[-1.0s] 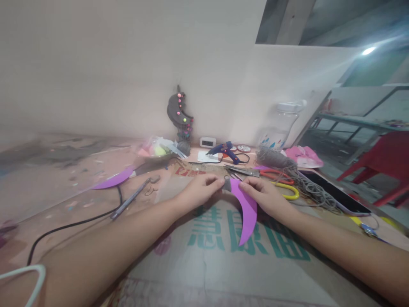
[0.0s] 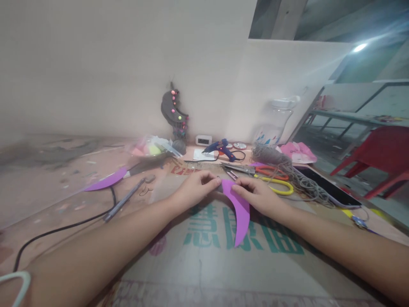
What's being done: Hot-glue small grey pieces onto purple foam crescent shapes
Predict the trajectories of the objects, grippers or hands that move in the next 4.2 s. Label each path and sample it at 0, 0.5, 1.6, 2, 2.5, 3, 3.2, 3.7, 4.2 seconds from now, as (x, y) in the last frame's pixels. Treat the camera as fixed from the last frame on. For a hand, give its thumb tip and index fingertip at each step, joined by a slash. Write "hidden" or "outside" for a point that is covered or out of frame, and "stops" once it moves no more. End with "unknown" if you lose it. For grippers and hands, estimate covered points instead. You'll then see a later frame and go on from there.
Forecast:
purple foam crescent with grey tip: (240, 206) (239, 195) (239, 203) (240, 199) (240, 223) (241, 218) stops
small thread snips: (231, 174) (231, 174) (231, 174) (231, 174) (231, 174) (233, 174) (239, 164) (266, 138) (235, 185)
left hand: (223, 181)/(217, 187) (219, 177)/(215, 184) (222, 182)/(218, 185) (217, 174)/(213, 186) (225, 193)/(219, 200) (224, 190)/(218, 198) stops
right hand: (231, 188)/(237, 197) (234, 181)/(239, 191) (233, 184)/(241, 194) (234, 182)/(241, 192) (251, 163)/(249, 163) (244, 178)/(233, 173) (249, 173)/(238, 168) (270, 142)/(257, 143) (242, 186)/(236, 180)

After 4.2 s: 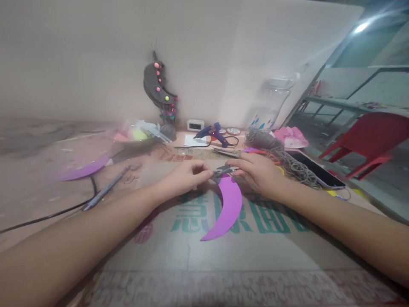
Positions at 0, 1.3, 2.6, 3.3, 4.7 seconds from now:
purple foam crescent with grey tip: (231, 201) (228, 199) (230, 200) (234, 195) (225, 166)
small thread snips: (226, 170) (231, 167) (238, 157) (204, 153) (182, 154)
left hand: (215, 173)/(210, 181) (215, 175)/(210, 180) (215, 175)/(211, 181) (214, 169)/(208, 178) (211, 159)/(206, 175)
right hand: (233, 171)/(228, 165) (236, 167)/(228, 166) (242, 160)/(231, 157) (213, 153)/(203, 145) (235, 173)/(224, 171)

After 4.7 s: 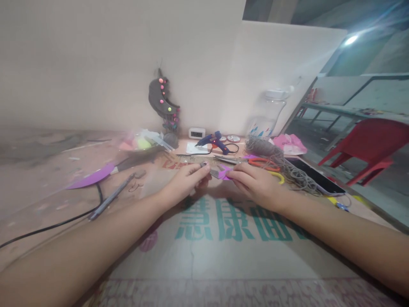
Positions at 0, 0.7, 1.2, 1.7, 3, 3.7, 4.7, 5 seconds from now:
purple foam crescent with grey tip: (226, 173) (233, 166) (234, 171) (231, 169) (223, 160) stops
blue hot glue gun: (213, 140) (213, 140) (213, 140) (211, 140) (245, 177) stops
left hand: (212, 167)/(208, 182) (211, 171)/(205, 181) (209, 167)/(202, 181) (209, 166)/(202, 179) (202, 160)/(197, 174) stops
right hand: (236, 180)/(225, 178) (233, 165)/(236, 173) (230, 152)/(228, 144) (210, 150)/(212, 151) (235, 184)/(239, 184) stops

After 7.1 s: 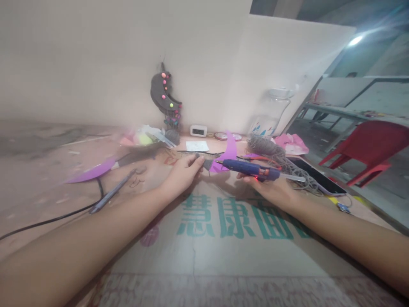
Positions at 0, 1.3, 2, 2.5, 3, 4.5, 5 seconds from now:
purple foam crescent with grey tip: (229, 153) (235, 163) (233, 159) (226, 149) (230, 148) (239, 187) (243, 174)
blue hot glue gun: (252, 170) (263, 126) (212, 138) stops
left hand: (205, 158)/(200, 171) (209, 159)/(203, 171) (209, 157)/(204, 169) (206, 154)/(205, 167) (207, 160)/(202, 172) (218, 173)/(208, 183) (215, 167)/(205, 179)
right hand: (242, 176)/(242, 176) (254, 127)/(248, 138) (212, 139)/(215, 143) (229, 157)/(222, 171) (205, 176)/(207, 179) (231, 155)/(231, 157) (230, 158)/(229, 158)

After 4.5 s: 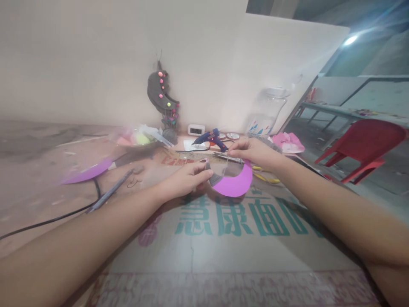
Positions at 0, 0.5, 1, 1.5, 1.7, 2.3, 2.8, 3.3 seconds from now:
purple foam crescent with grey tip: (236, 185) (240, 172) (237, 167) (237, 173) (238, 174) (238, 172) (229, 152) (226, 151)
left hand: (215, 172)/(205, 182) (212, 166)/(203, 178) (210, 164)/(201, 176) (211, 165)/(201, 176) (212, 166)/(201, 177) (212, 165)/(201, 177) (206, 158)/(202, 168) (213, 169)/(209, 172)
right hand: (228, 154)/(228, 155) (227, 157)/(227, 157) (224, 171)/(216, 157) (223, 170)/(220, 170) (222, 169)/(222, 173) (221, 172)/(218, 169) (225, 161)/(225, 169) (221, 165)/(223, 171)

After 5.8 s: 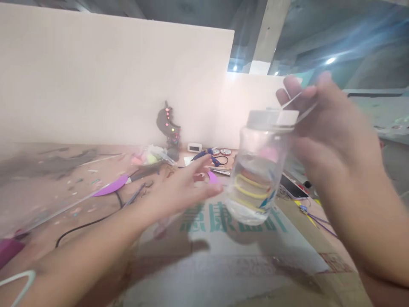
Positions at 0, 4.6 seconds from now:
left hand: (219, 188)/(215, 162) (241, 242)/(245, 170)

